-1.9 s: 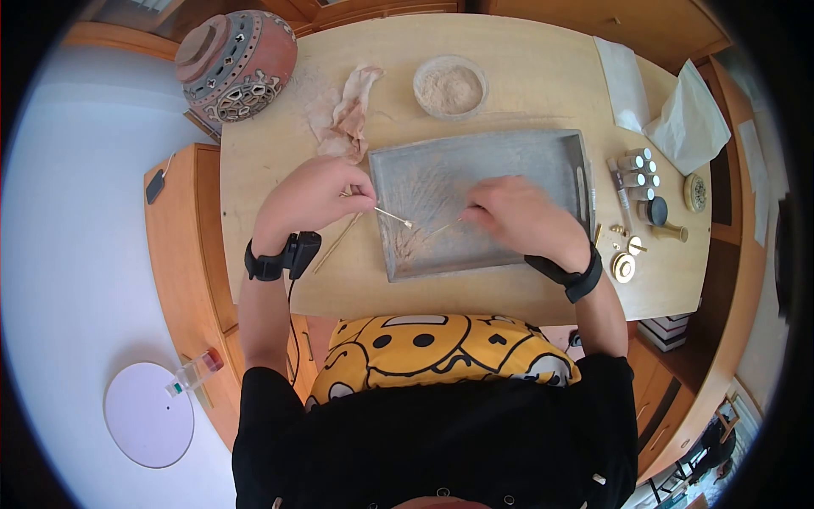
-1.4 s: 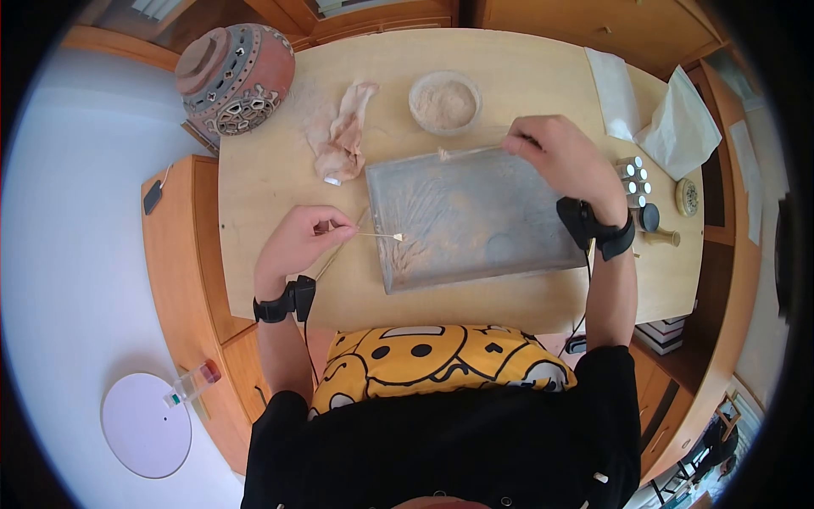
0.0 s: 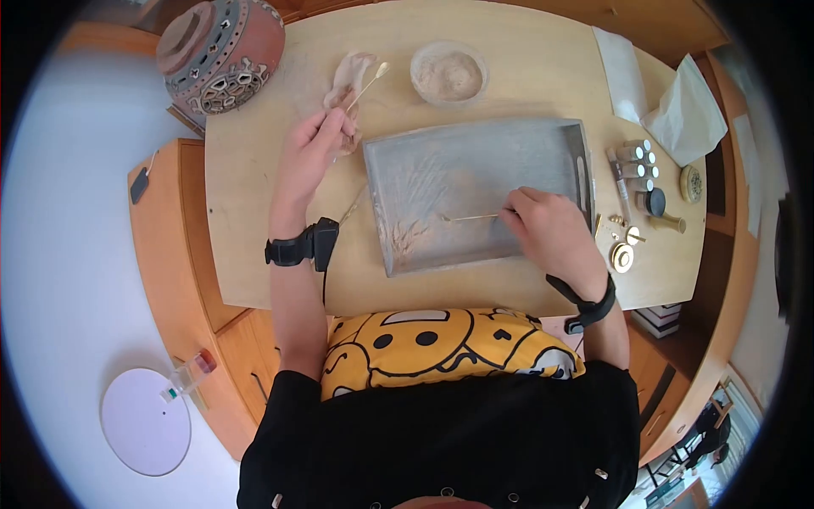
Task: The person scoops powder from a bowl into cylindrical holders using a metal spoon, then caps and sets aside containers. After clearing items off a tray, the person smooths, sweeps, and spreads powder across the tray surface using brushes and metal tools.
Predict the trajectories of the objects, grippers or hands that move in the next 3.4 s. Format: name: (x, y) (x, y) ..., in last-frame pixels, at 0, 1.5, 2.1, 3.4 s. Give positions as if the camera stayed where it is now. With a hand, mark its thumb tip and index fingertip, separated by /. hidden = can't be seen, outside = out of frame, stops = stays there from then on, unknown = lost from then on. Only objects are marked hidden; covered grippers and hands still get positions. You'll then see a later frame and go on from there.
small long-handled brass spoon: (364, 90) (326, 85) (326, 81) (320, 84)
thin flat-tipped brass spatula: (478, 216) (450, 197) (428, 230) (468, 230)
left hand: (339, 110)/(350, 128) (314, 102)/(314, 133) (317, 101)/(316, 131) (314, 100)/(314, 127)
right hand: (506, 214)/(514, 211) (470, 189)/(478, 184) (462, 217)/(472, 215) (502, 229)/(512, 229)

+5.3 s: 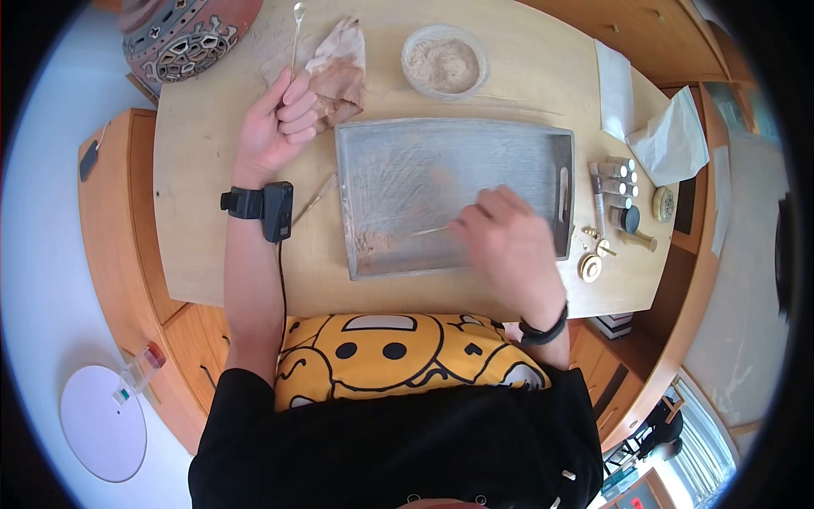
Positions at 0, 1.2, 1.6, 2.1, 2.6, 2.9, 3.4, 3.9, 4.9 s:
thin flat-tipped brass spatula: (431, 230) (479, 234) (439, 249) (432, 258) (419, 251) (430, 239) (421, 259) (418, 244) (427, 222)
right hand: (462, 228)/(476, 229) (506, 240)/(520, 244) (479, 245)/(488, 248) (468, 256)/(481, 258) (457, 254)/(471, 257) (463, 245)/(474, 246) (453, 263)/(466, 263) (450, 247)/(459, 246) (458, 224)/(471, 221)

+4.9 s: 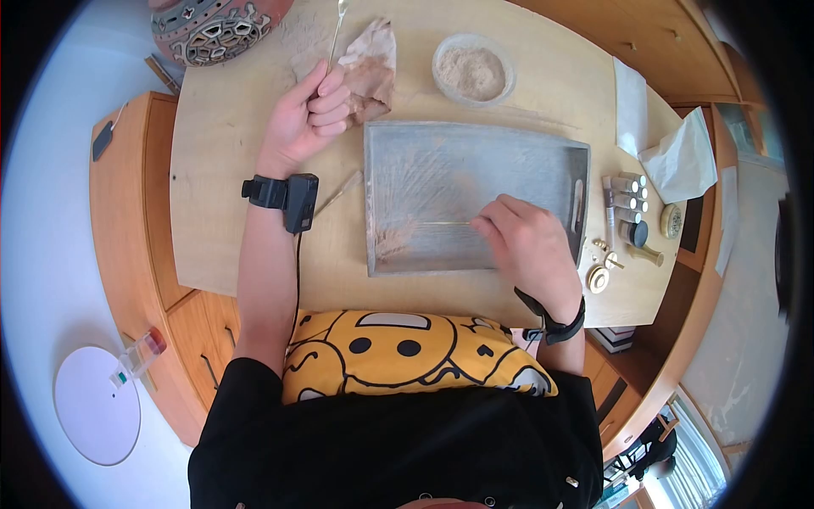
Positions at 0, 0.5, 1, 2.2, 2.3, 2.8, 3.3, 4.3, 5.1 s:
thin flat-tipped brass spatula: (449, 223) (507, 137) (518, 95) (413, 242) (420, 240) (495, 150) (520, 97) (412, 249) (475, 172)
right hand: (479, 227)/(491, 225) (545, 148)/(551, 151) (545, 110)/(554, 119) (441, 237)/(452, 233) (451, 235)/(460, 230) (536, 156)/(540, 159) (548, 108)/(556, 114) (441, 246)/(453, 244) (513, 175)/(520, 178)

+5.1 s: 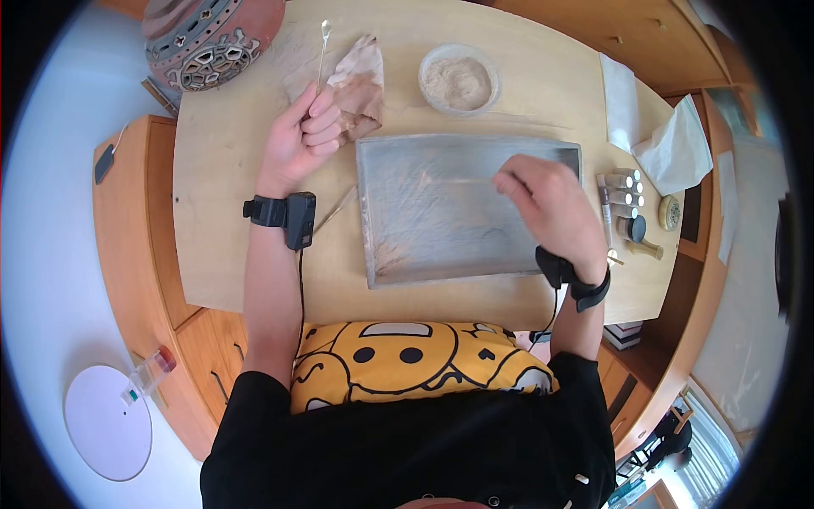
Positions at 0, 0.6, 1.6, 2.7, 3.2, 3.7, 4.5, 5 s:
thin flat-tipped brass spatula: (466, 181) (500, 97) (409, 261) (501, 106) (454, 214) (410, 238) (425, 237) (512, 94)
right hand: (502, 181)/(509, 183) (531, 110)/(540, 115) (437, 259)/(451, 257) (530, 113)/(541, 121) (484, 204)/(496, 204) (438, 230)/(449, 228) (452, 237)/(464, 235) (539, 108)/(544, 119)

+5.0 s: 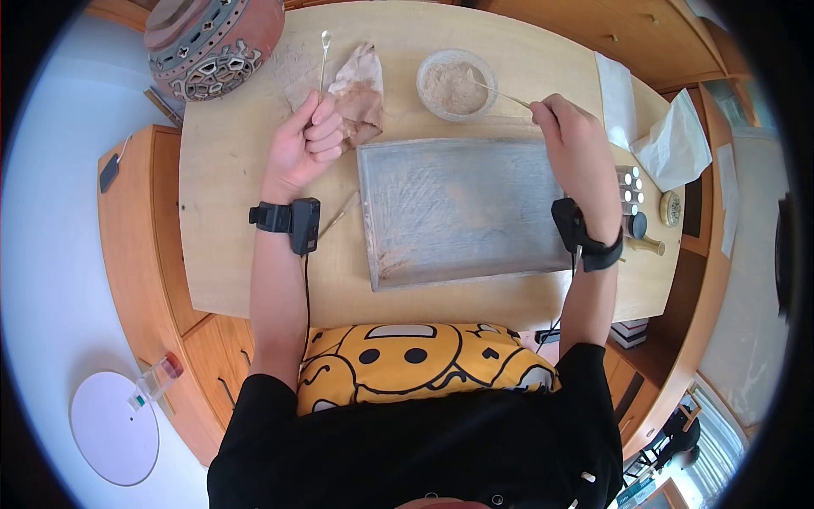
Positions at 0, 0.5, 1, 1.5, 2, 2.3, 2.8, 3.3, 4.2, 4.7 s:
thin flat-tipped brass spatula: (507, 97) (467, 194) (415, 267) (413, 267) (469, 167) (502, 101) (484, 154) (420, 267) (455, 204) (494, 107)
right hand: (534, 109)/(540, 120) (509, 188)/(524, 190) (441, 263)/(456, 260) (440, 263)/(454, 260) (505, 170)/(512, 177) (525, 111)/(533, 119) (522, 154)/(533, 159) (450, 260)/(464, 257) (487, 202)/(495, 204) (526, 115)/(534, 121)

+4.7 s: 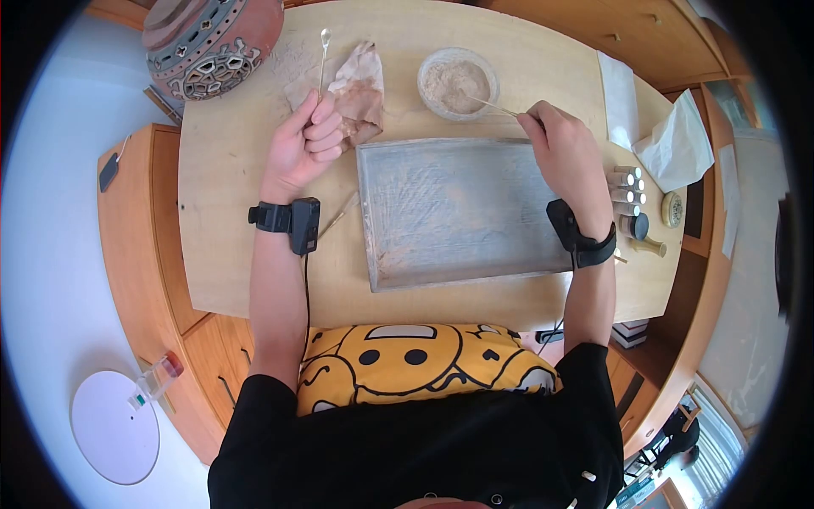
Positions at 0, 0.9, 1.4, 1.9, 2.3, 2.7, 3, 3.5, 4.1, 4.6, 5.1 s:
thin flat-tipped brass spatula: (496, 107) (413, 252) (416, 255) (497, 126) (502, 99) (442, 231) (412, 245) (428, 250) (410, 269) (423, 250) (508, 101)
right hand: (528, 115)/(536, 120) (440, 247)/(451, 244) (445, 249)/(457, 246) (533, 137)/(535, 146) (531, 113)/(539, 122) (474, 222)/(486, 220) (441, 238)/(450, 235) (454, 249)/(465, 246) (437, 269)/(452, 268) (453, 251)/(467, 250) (528, 118)/(540, 133)

